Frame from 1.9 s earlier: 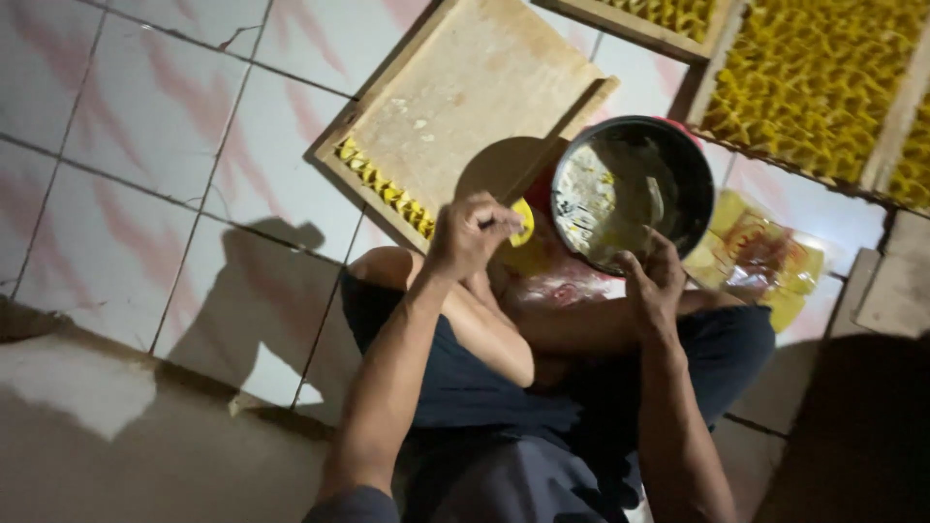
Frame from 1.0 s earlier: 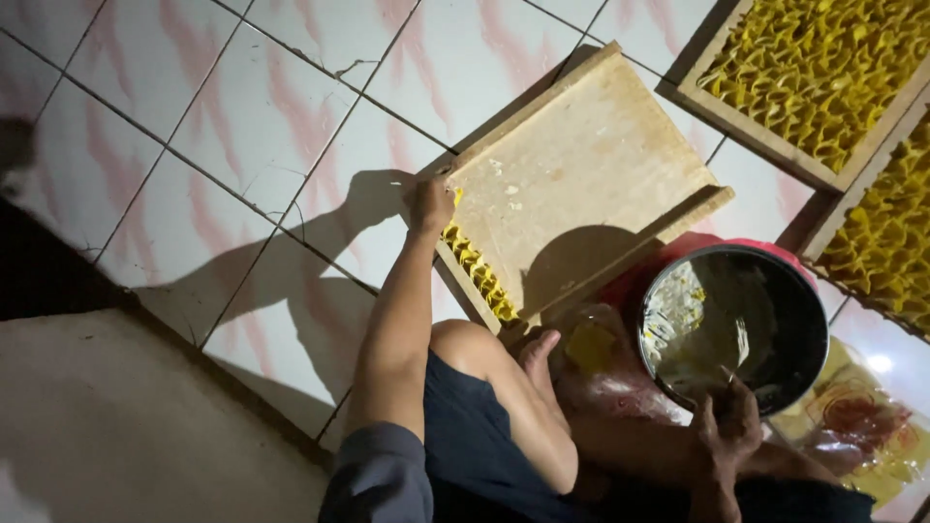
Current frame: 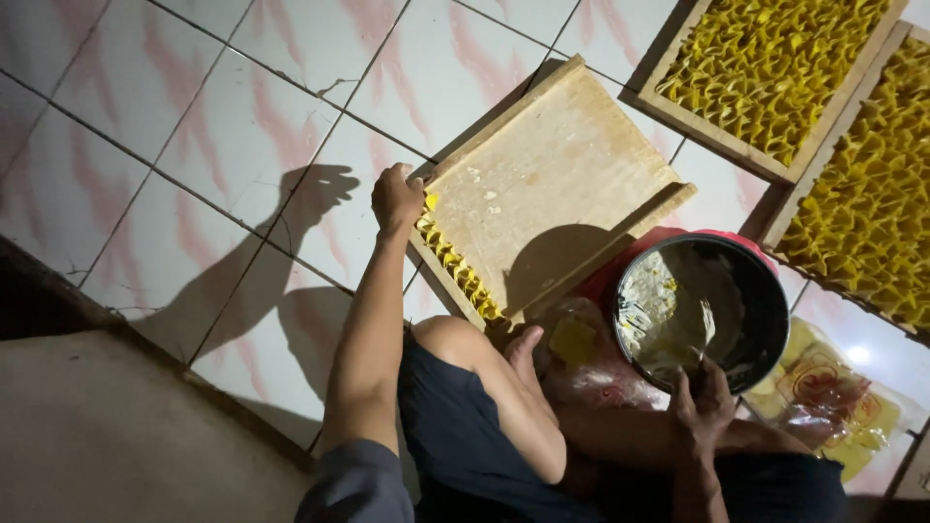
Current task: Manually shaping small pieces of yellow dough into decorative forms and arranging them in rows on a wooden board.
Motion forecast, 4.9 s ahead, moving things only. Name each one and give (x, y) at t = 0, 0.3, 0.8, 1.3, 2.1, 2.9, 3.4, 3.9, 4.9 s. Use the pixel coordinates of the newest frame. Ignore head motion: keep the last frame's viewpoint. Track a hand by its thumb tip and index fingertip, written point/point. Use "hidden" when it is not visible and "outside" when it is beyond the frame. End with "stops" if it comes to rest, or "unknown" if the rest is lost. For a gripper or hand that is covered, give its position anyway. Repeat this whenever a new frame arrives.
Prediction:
metal fork: (706, 340) (702, 334) (714, 322) (727, 332) (722, 328) (708, 342) (668, 345) (688, 359) (649, 330)
yellow dumpling wrapper: hidden hidden hidden hidden hidden hidden (568, 336) (531, 321) (559, 300)
left hand: (415, 180)/(410, 168) (462, 198)/(460, 188) (588, 328)/(592, 321) (585, 361)/(580, 357) (563, 365)/(562, 365) (559, 344)/(552, 360) (561, 325)/(566, 320) (536, 297)/(537, 301) (563, 284)/(562, 290)
right hand: (684, 369)/(697, 355) (683, 357)/(698, 346) (698, 350)/(698, 335) (705, 362)/(703, 344) (696, 362)/(701, 342) (688, 365)/(685, 354) (657, 373)/(660, 370) (672, 389)/(668, 385) (671, 349)/(659, 338)

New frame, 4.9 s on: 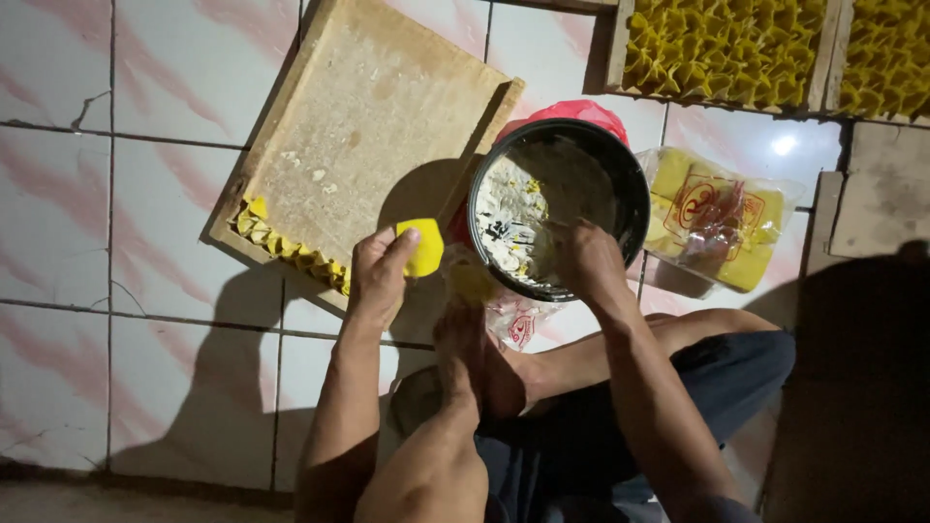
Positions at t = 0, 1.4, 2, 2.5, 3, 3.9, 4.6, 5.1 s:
metal fork: (535, 232) (545, 242) (522, 249) (527, 238) (526, 238) (549, 252) (542, 260) (574, 241)
yellow dumpling wrapper: (420, 247) (469, 219) (477, 215) (450, 214) (450, 223) (448, 218) (472, 225) (512, 268)
left hand: (414, 230)/(422, 234) (446, 206)/(459, 207) (445, 202)/(469, 195) (413, 200)/(431, 202) (421, 203)/(432, 207) (427, 209)/(436, 207) (437, 211)/(459, 208) (503, 245)/(502, 255)
right hand: (561, 243)/(548, 236) (562, 271)/(552, 248) (553, 288)/(548, 267) (548, 262)/(563, 264) (547, 254)/(528, 234) (564, 268)/(552, 252) (566, 291)/(563, 265) (535, 283)/(538, 271)

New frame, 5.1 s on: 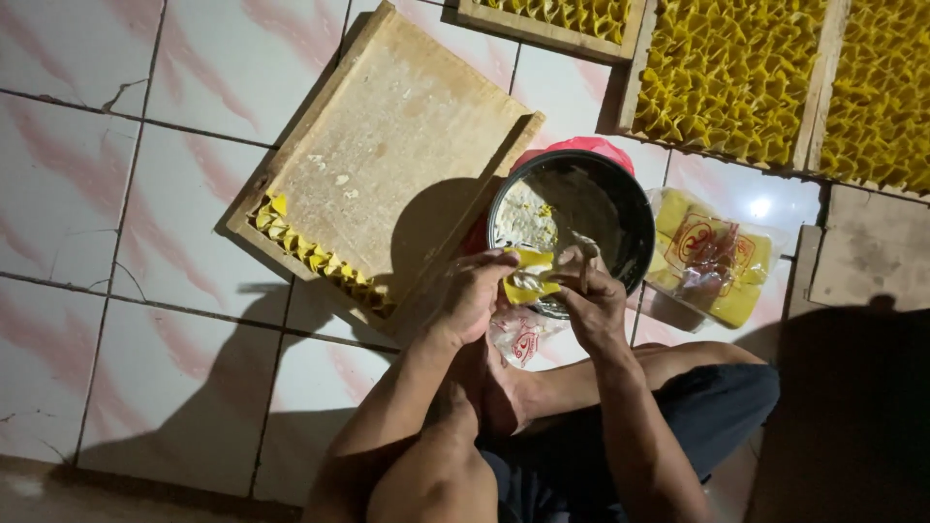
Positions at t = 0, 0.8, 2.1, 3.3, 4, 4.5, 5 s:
metal fork: (586, 257) (602, 255) (615, 252) (557, 235) (553, 238) (548, 229) (566, 234)
yellow dumpling wrapper: (529, 276) (545, 273) (540, 293) (519, 282) (281, 198) (284, 205) (289, 213)
left hand: (526, 250)/(525, 260) (530, 280)/(531, 273) (530, 297)/(533, 294) (509, 284)/(516, 289) (291, 216)/(295, 211) (296, 212)/(304, 210) (352, 222)/(347, 206)
right hand: (546, 294)/(550, 283) (553, 284)/(559, 272) (548, 297)/(581, 259) (531, 283)/(545, 287) (534, 269)/(541, 257) (534, 271)/(538, 259) (547, 267)/(553, 256)

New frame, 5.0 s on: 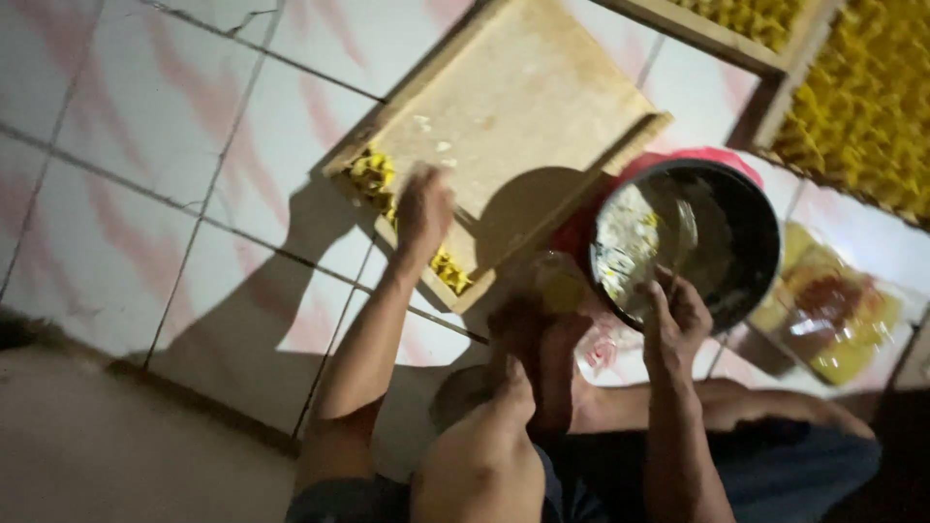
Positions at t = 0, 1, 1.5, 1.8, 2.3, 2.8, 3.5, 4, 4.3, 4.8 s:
metal fork: (683, 250) (686, 248) (716, 245) (680, 279) (656, 272) (692, 274) (656, 286) (751, 283) (770, 279) (757, 302)
yellow dumpling wrapper: hidden hidden hidden (570, 295) (570, 293) (593, 247) (618, 240) (644, 278) (669, 295) (681, 294)
left hand: (449, 192)/(448, 174) (534, 300)/(525, 301) (536, 307)/(535, 302) (559, 287)/(560, 281) (561, 275)/(567, 269) (579, 232)/(587, 231) (593, 213)/(609, 214) (628, 257)/(624, 254) (677, 273)/(677, 278) (667, 300)/(668, 296)
right hand: (653, 280)/(662, 270) (655, 281)/(660, 264) (706, 289)/(707, 271) (701, 309)/(711, 317) (665, 298)/(668, 306) (724, 317)/(711, 295) (669, 330)/(677, 302) (676, 300)/(699, 273) (685, 297)/(696, 286) (677, 304)/(694, 292)

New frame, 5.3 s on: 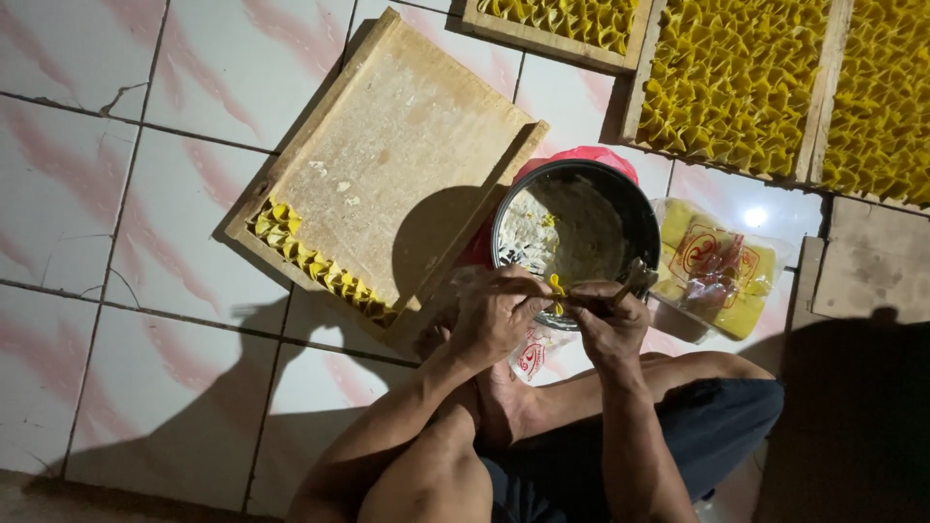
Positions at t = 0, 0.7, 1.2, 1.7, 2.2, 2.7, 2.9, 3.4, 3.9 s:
metal fork: (632, 285) (619, 288) (615, 275) (629, 272) (618, 262) (612, 247) (606, 244) (593, 244) (594, 243)
yellow dumpling wrapper: (557, 292) (542, 310) (544, 304) (544, 308) (534, 303) (423, 265) hidden hidden hidden
left hand: (544, 296)/(544, 303) (540, 308)/(531, 310) (532, 305)/(533, 303) (543, 315)/(551, 292) (527, 317)/(533, 309) (432, 264)/(437, 267) (361, 243)/(365, 236) (301, 230)/(301, 217) (304, 228)/(308, 230)
right hand: (562, 303)/(574, 292) (546, 315)/(565, 301) (552, 306)/(578, 273) (557, 307)/(584, 273) (560, 301)/(588, 260) (567, 282)/(594, 252) (564, 283)/(586, 254) stops

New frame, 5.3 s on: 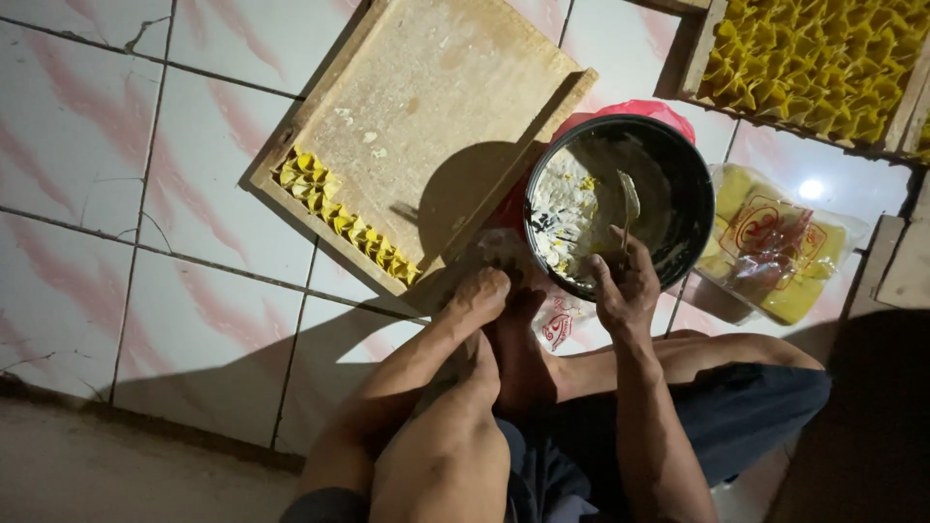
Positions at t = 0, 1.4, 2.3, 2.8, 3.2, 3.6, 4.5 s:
metal fork: (628, 215) (603, 235) (587, 252) (573, 241) (561, 240) (589, 222) (588, 242)
yellow dumpling wrapper: hidden (506, 257) (496, 236) (528, 219) (529, 216) (513, 206) (508, 214)
left hand: (488, 282)/(486, 292) (497, 241)/(504, 242) (484, 222)/(492, 225) (506, 198)/(521, 198) (495, 198)/(517, 197) (478, 185)/(499, 187) (478, 191)/(494, 196)
right hand: (596, 257)/(618, 227) (610, 258)/(602, 233) (593, 260)/(587, 263) (607, 289)/(598, 261) (578, 285)/(579, 257) (619, 266)/(606, 246) (588, 242)/(610, 251)

